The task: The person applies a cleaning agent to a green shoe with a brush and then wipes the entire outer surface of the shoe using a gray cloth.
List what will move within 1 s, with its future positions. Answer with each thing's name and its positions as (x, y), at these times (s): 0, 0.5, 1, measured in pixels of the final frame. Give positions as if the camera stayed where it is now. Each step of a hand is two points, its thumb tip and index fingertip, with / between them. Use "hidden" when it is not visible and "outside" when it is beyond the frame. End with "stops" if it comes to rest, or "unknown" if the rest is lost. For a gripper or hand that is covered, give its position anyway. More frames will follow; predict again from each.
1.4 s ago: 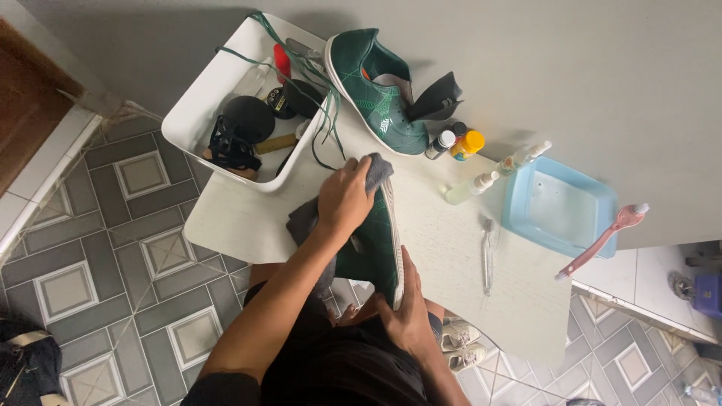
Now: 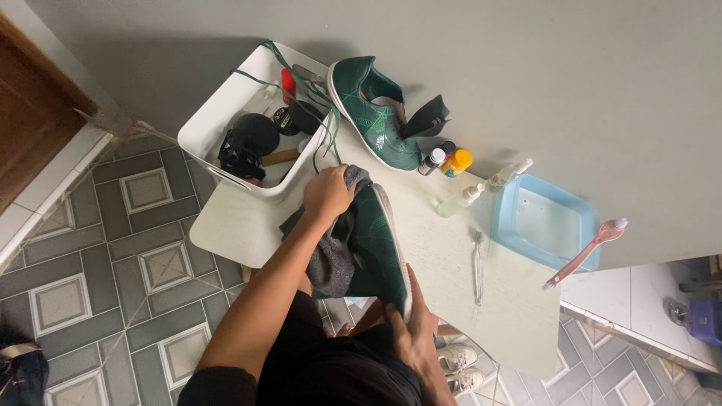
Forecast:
green shoe with white sole: (377, 250) (440, 271) (432, 269)
gray cloth: (332, 242) (320, 234) (315, 247)
left hand: (356, 184)/(345, 167) (375, 212)/(367, 180) (398, 293)/(406, 257)
right hand: (393, 306)/(410, 265) (441, 343)/(471, 307) (417, 329)/(422, 329)

